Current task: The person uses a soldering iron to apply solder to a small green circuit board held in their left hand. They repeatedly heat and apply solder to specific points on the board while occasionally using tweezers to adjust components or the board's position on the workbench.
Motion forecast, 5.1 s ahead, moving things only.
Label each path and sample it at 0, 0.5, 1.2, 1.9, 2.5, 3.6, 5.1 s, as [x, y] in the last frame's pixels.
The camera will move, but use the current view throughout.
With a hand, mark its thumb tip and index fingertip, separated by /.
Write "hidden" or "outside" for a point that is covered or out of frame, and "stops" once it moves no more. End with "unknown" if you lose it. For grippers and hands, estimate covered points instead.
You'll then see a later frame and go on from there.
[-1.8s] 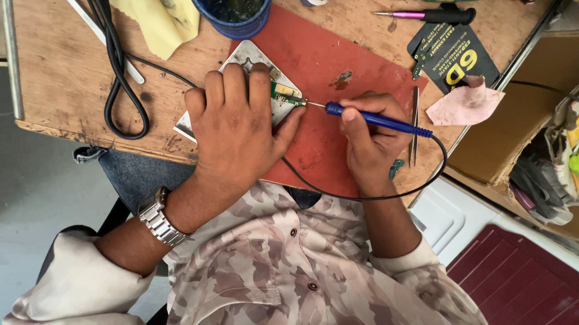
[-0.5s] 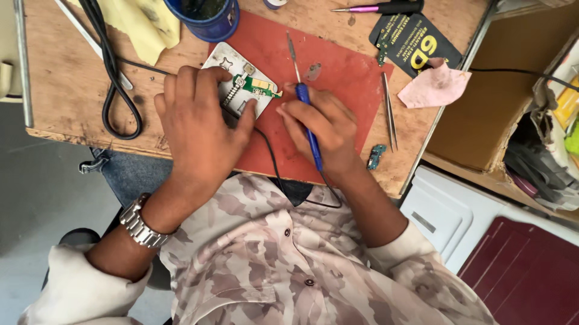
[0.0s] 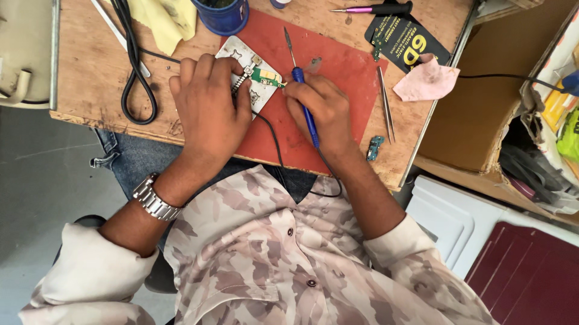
blue soldering iron: [301, 88] [305, 92] [305, 89] [373, 108] [428, 175] [493, 155] [362, 109]
small green circuit board: [266, 78] [264, 74] [266, 75] [307, 91] [330, 158] [311, 113] [287, 106]
left hand: [246, 83]/[238, 73] [241, 84]/[236, 69] [242, 85]/[240, 67] [269, 92]/[271, 112] [298, 169]/[297, 184] [270, 125]/[269, 131] [271, 103]/[264, 108]
right hand: [289, 93]/[291, 87] [286, 95]/[290, 85] [291, 89]/[293, 83] [344, 95]/[357, 105] [373, 156]/[401, 180] [494, 173]/[496, 136] [354, 105]/[352, 103]

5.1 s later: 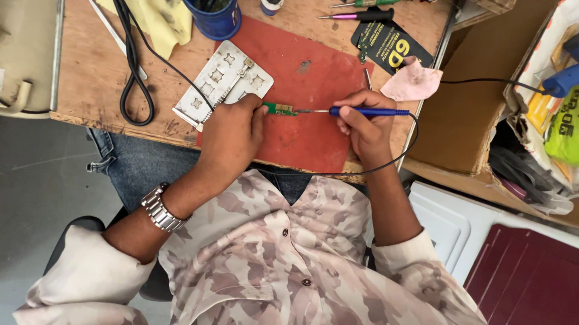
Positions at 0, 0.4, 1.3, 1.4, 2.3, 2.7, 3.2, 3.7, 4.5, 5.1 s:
blue soldering iron: [353, 111] [346, 113] [344, 111] [345, 108] [342, 116] stops
right hand: [344, 107]/[343, 106] [329, 111]/[330, 107] [327, 110]/[327, 104] [332, 108]/[332, 101] [325, 113]/[327, 108] stops

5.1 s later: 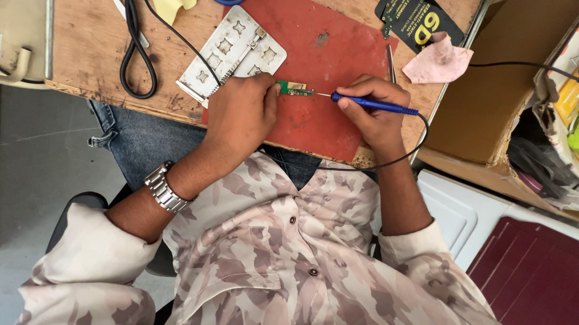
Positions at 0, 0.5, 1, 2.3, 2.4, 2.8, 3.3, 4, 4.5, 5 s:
blue soldering iron: [359, 101] [362, 94] [384, 77] hidden hidden [373, 58] stops
small green circuit board: [294, 88] [294, 88] [294, 86] [294, 94] [293, 88] [299, 78] [300, 116] [302, 111] stops
long steel tweezers: hidden hidden hidden outside outside [396, 95] [370, 126] [363, 121] [367, 122] [360, 122]
left hand: [277, 85]/[271, 95] [276, 85]/[270, 95] [276, 84]/[268, 89] [278, 84]/[270, 86] [278, 83]/[272, 84] [274, 72]/[269, 85] [281, 108]/[275, 113] [284, 102]/[276, 113] stops
right hand: [340, 97]/[344, 92] [345, 91]/[350, 85] [387, 72]/[377, 54] outside outside [408, 109]/[425, 102] [385, 129]/[397, 125] [373, 124]/[389, 122] [375, 125]/[393, 121] [369, 123]/[388, 122]

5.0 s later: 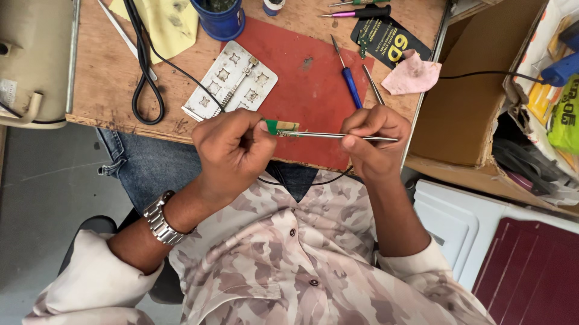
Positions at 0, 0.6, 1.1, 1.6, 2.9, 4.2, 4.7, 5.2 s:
blue soldering iron: [348, 77] [348, 77] [348, 77] [385, 89] [343, 100] [371, 95] [351, 100] [365, 108]
small green circuit board: [282, 128] [296, 139] [295, 125] [286, 110] [279, 118] stops
long steel tweezers: [339, 135] outside outside stops
left hand: [266, 120]/[261, 130] [276, 128]/[277, 140] [273, 115]/[270, 134] [265, 108]/[263, 123] [265, 120]/[260, 130] stops
right hand: [345, 136]/[362, 134] outside [338, 90]/[366, 69] [378, 117]/[393, 91] [350, 99]/[350, 98] [381, 97]/[378, 93] [348, 106]/[352, 106] [359, 115]/[363, 114]

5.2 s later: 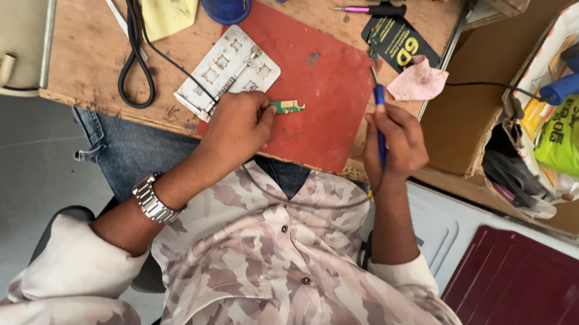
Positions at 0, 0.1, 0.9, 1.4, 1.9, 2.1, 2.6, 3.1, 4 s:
blue soldering iron: [380, 104] [353, 105] [287, 94] [299, 135] [295, 146] [297, 146] [294, 148] [296, 144] [296, 151]
small green circuit board: [287, 107] [287, 105] [299, 103] [290, 102] stops
pointed steel tweezers: [385, 78] [385, 78] [385, 78] [407, 103] [365, 123] [359, 128] [350, 123] [355, 120] [351, 129]
left hand: [271, 108]/[264, 121] [273, 106]/[267, 120] [300, 124]/[305, 130] [299, 147]/[288, 147] [296, 152]/[284, 159] [297, 154]/[282, 163] [285, 164]/[280, 165] [295, 154]/[280, 167] [289, 167]/[281, 172]
right hand: [373, 111]/[379, 110] [350, 128]/[347, 115] [332, 135]/[334, 101] [391, 109]/[396, 108] [356, 133]/[356, 130] [346, 132]/[353, 137] [344, 130]/[349, 137] stops

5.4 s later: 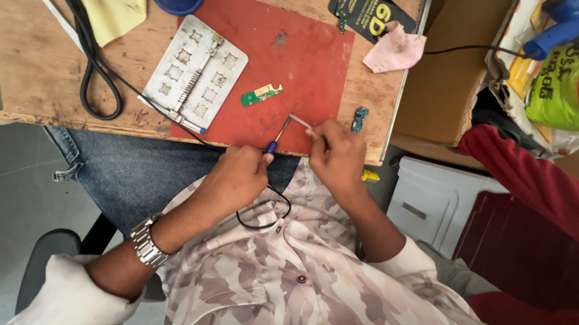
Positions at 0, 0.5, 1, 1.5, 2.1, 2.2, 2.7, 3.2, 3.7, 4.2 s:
blue soldering iron: [271, 150] [270, 154] [270, 155] [270, 159] [267, 162] [267, 163] [268, 165] [268, 165] [269, 164] [269, 153]
left hand: [271, 156]/[258, 175] [271, 163]/[257, 174] [271, 164]/[259, 181] [272, 168]/[268, 180] [273, 172]/[262, 182] [273, 171]/[262, 180] [270, 172]/[260, 176] [274, 169]/[259, 178] [272, 168]/[258, 179] [280, 161]/[262, 159]

